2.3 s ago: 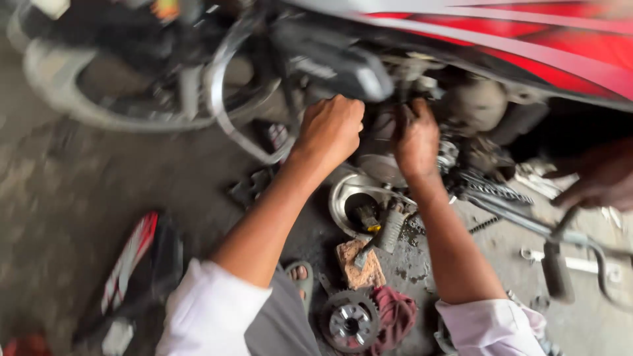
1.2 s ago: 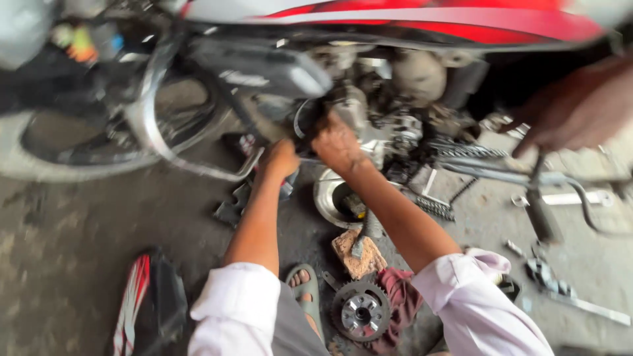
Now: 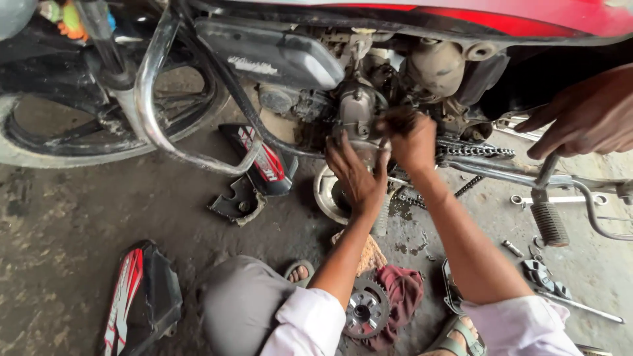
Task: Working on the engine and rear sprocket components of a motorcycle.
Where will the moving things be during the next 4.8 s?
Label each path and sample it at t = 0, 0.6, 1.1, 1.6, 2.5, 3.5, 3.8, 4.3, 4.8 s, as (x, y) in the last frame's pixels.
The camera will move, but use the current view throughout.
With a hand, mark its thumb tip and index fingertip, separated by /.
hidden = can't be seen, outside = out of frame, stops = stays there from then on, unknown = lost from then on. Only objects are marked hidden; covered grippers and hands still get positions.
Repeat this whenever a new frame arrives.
thin black engine wiring cable: (376, 107) (379, 102) (382, 102) (384, 106) (417, 112) (429, 133) (425, 130) (432, 127) (435, 118)
left hand: (374, 147)/(330, 139) (388, 158)/(354, 128) (378, 154)/(339, 136) (378, 154)/(337, 150) (417, 119)/(427, 107) (426, 126)/(426, 121) (421, 123)/(419, 123) (428, 119)/(427, 117) (427, 120)/(424, 118)
right hand: (380, 124)/(381, 118) (370, 123)/(375, 119) (380, 132)/(385, 121) (393, 126)/(399, 118) (409, 123)/(411, 112) (400, 158)/(400, 148) (395, 171)/(406, 143) (403, 167)/(405, 146) (400, 164)/(400, 154)

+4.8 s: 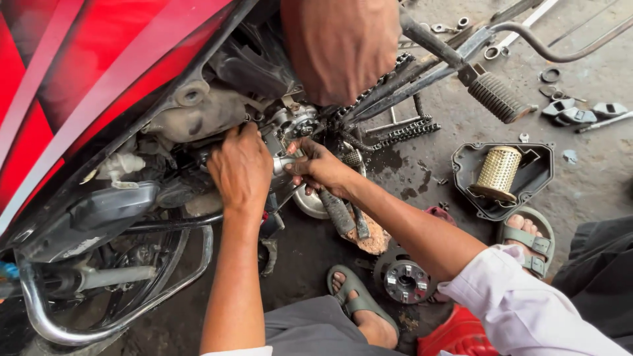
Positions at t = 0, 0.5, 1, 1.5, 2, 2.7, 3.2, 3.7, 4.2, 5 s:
thin black engine wiring cable: (262, 127) (260, 122) (263, 119) (260, 118) (260, 114) stops
left hand: (255, 137)/(253, 135) (253, 137)/(250, 138) (254, 129)/(253, 124) (257, 126)/(253, 128) (253, 124)/(254, 127) (254, 133)/(255, 128) (254, 132)/(255, 128) (253, 129)/(256, 128) stops
right hand: (289, 169)/(289, 155) (294, 184)/(289, 142) (310, 155)/(314, 129) (303, 159)/(308, 137) (307, 152)/(319, 119) (306, 155)/(322, 112) (310, 155)/(316, 121) (306, 157)/(311, 112) (309, 156)/(312, 112) (321, 165)/(293, 130)

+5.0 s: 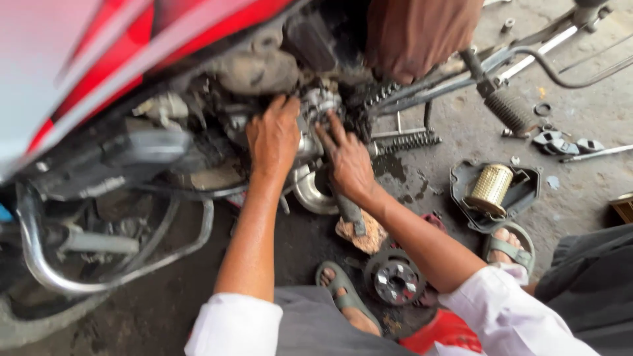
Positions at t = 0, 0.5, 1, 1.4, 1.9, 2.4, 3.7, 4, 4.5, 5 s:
left hand: (293, 108)/(293, 108) (291, 107)/(291, 108) (291, 105)/(290, 107) (288, 106)/(288, 107) (291, 111)/(290, 111) (293, 108)/(291, 103) (289, 107)/(290, 102) (287, 107)/(291, 94) (291, 110)/(297, 106) (295, 112)/(296, 110)
right hand: (339, 158)/(319, 120) (327, 154)/(323, 112) (323, 144)/(340, 104) (337, 154)/(316, 122) (320, 153)/(319, 114) (312, 143)/(296, 113) (338, 144)/(319, 102) (335, 179)/(335, 155) (338, 175)/(338, 155) (353, 183)/(349, 164)

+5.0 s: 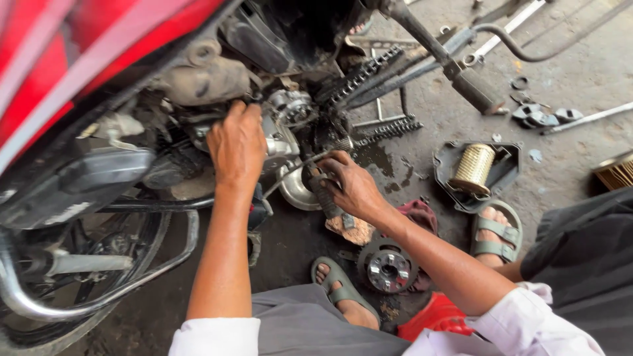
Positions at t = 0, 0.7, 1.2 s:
thin black engine wiring cable: (253, 100) (239, 111) (244, 119)
left hand: (254, 117)/(255, 114) (216, 116)/(217, 116) (215, 114)/(217, 109)
right hand: (323, 183)/(319, 164) (327, 192)/(325, 175) (333, 207)/(329, 189)

